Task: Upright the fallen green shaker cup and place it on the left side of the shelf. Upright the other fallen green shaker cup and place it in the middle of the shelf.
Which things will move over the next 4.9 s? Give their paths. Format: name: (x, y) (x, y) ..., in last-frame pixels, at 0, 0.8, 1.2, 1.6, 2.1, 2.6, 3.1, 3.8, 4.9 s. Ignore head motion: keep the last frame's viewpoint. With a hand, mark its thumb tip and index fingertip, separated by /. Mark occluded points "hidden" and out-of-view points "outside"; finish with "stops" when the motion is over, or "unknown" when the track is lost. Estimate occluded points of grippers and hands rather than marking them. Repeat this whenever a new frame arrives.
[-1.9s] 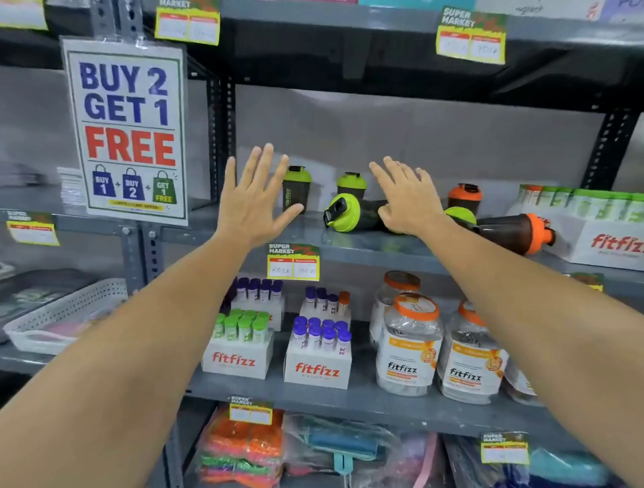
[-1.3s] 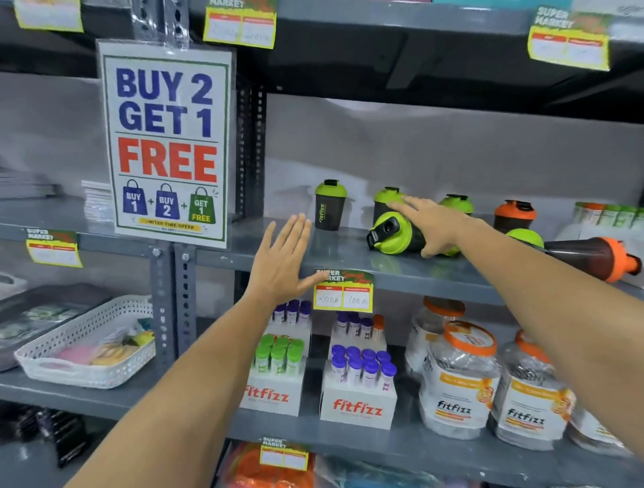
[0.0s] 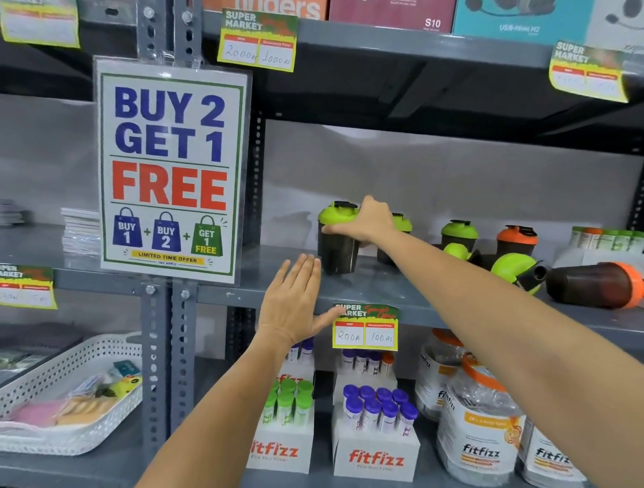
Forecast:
green-lidded black shaker cup: (452, 256) (452, 256) (452, 256) (452, 256) (452, 256) (452, 256) (452, 256) (452, 256) (469, 247)
left hand: (340, 303)/(309, 265) (341, 304)/(306, 275) (341, 305)/(307, 279) (341, 305)/(307, 278) (341, 303)/(308, 277) (341, 303)/(308, 277) (341, 306)/(308, 280) (438, 304)/(398, 264) (452, 321)/(392, 292)
right hand: (320, 226)/(358, 211) (321, 195)/(356, 209) (325, 213)/(352, 210) (342, 219)/(340, 208) (325, 221)/(357, 210) (336, 231)/(332, 201) (342, 238)/(333, 204) (427, 238)/(456, 230) (425, 248)/(412, 213)

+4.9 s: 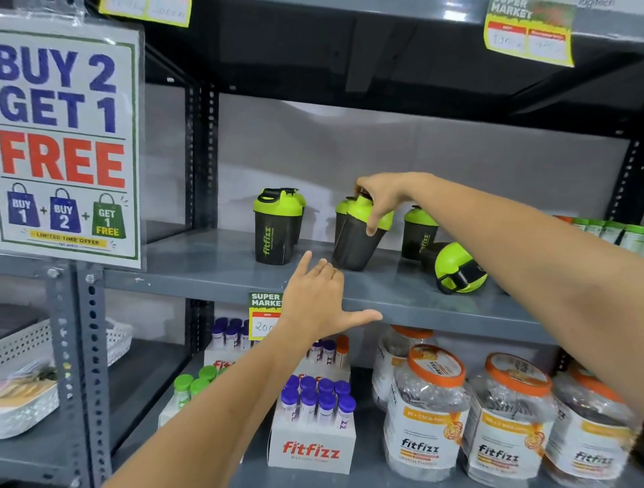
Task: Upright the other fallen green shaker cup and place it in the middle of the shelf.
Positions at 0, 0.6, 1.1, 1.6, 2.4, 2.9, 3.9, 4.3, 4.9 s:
left hand: (377, 314)/(327, 281) (382, 311)/(328, 298) stops
right hand: (365, 235)/(359, 197) (358, 234)/(338, 194) (341, 197)/(371, 197) (344, 202)/(364, 197) (337, 204)/(368, 196) (359, 221)/(356, 200) (357, 226)/(356, 198) (356, 231)/(354, 196) (359, 233)/(361, 197)

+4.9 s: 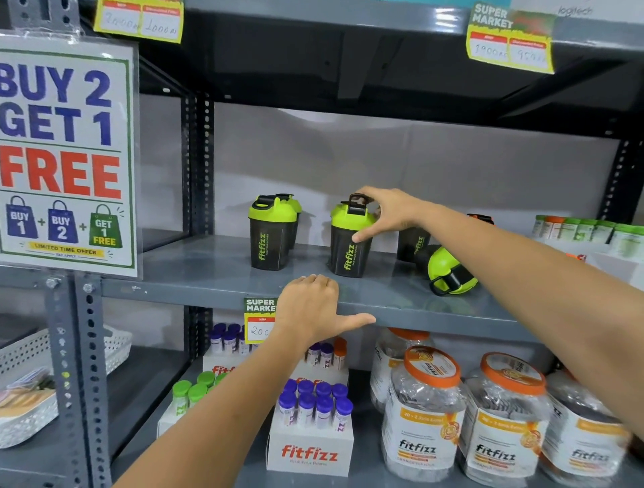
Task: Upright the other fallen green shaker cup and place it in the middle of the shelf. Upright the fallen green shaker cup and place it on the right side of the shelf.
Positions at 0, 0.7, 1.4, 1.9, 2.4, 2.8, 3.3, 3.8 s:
green-lidded black shaker cup: (448, 269) (462, 268) (467, 253) (458, 249) (456, 252) (453, 252) (448, 250) (446, 250)
left hand: (375, 312)/(325, 299) (480, 330)/(424, 296) (472, 324)/(422, 312) (475, 325)/(423, 308) stops
right hand: (353, 237)/(354, 202) (462, 269)/(445, 240) (452, 273)/(458, 239) (432, 247)/(454, 240) (423, 225)/(454, 242) (423, 236)/(454, 248) (426, 280)/(449, 269) (421, 278)/(448, 270)

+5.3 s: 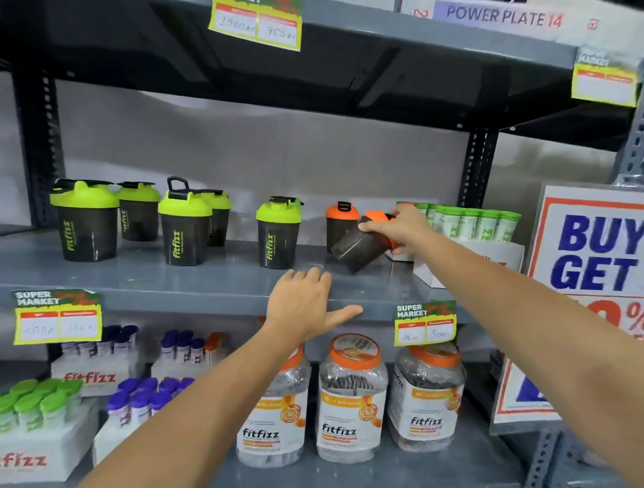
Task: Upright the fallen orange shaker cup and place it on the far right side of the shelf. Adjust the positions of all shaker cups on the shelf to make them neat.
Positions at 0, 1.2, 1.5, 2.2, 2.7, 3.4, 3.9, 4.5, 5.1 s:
left hand: (358, 304)/(319, 287) (360, 305)/(320, 286) (361, 305)/(320, 286) (360, 305)/(320, 284) (360, 304)/(319, 283) (360, 306)/(318, 288) (337, 252)/(328, 260) (333, 270)/(335, 255) (333, 270)/(334, 258)
right hand: (359, 227)/(386, 218) (333, 213)/(366, 207) (351, 215)/(362, 209) (337, 225)/(354, 209) (353, 236)/(347, 206) (360, 238)/(349, 206) (379, 243)/(381, 221) (363, 271)/(363, 256) (366, 271)/(369, 261)

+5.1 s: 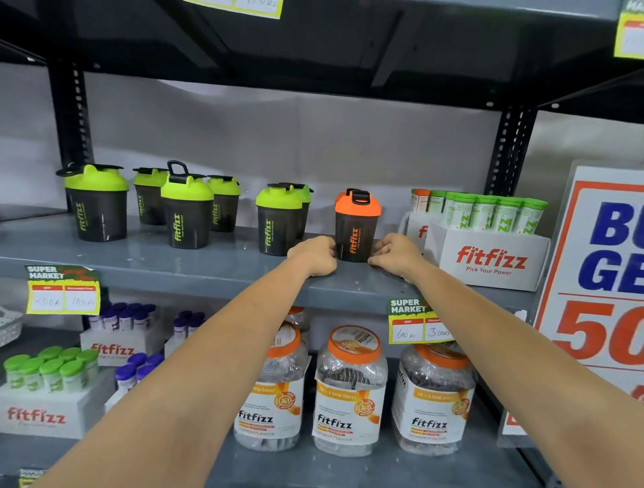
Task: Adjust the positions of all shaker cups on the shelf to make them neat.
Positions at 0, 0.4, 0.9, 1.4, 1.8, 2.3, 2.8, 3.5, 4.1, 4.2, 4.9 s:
left hand: (332, 259)/(335, 247) (262, 251)/(266, 255) (252, 261)/(258, 239) (253, 258)/(254, 246) (250, 259)/(249, 246) (164, 246)/(153, 230) (176, 242)/(177, 238) (175, 241)/(168, 238) (55, 238)/(48, 235) (65, 243)/(68, 228) (86, 235)/(83, 225)
right hand: (369, 261)/(373, 251) (343, 259)/(350, 260) (297, 252)/(299, 242) (298, 251)/(297, 248) (299, 244)/(298, 245) (208, 250)/(223, 241) (182, 246)/(204, 231) (192, 245)/(211, 236) (107, 238)/(141, 233) (92, 232)/(133, 228) (94, 236)/(124, 226)

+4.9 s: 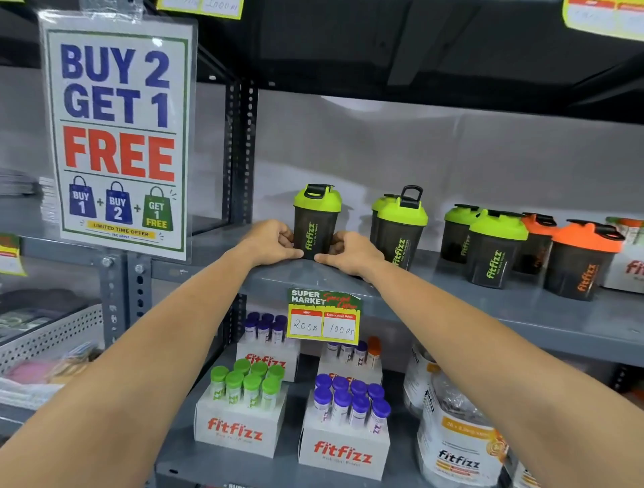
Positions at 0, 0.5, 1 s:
left hand: (303, 255)/(294, 244) (303, 254)/(292, 243) (296, 259)/(274, 253)
right hand: (311, 256)/(325, 246) (314, 257)/(329, 247) (367, 264)/(371, 277)

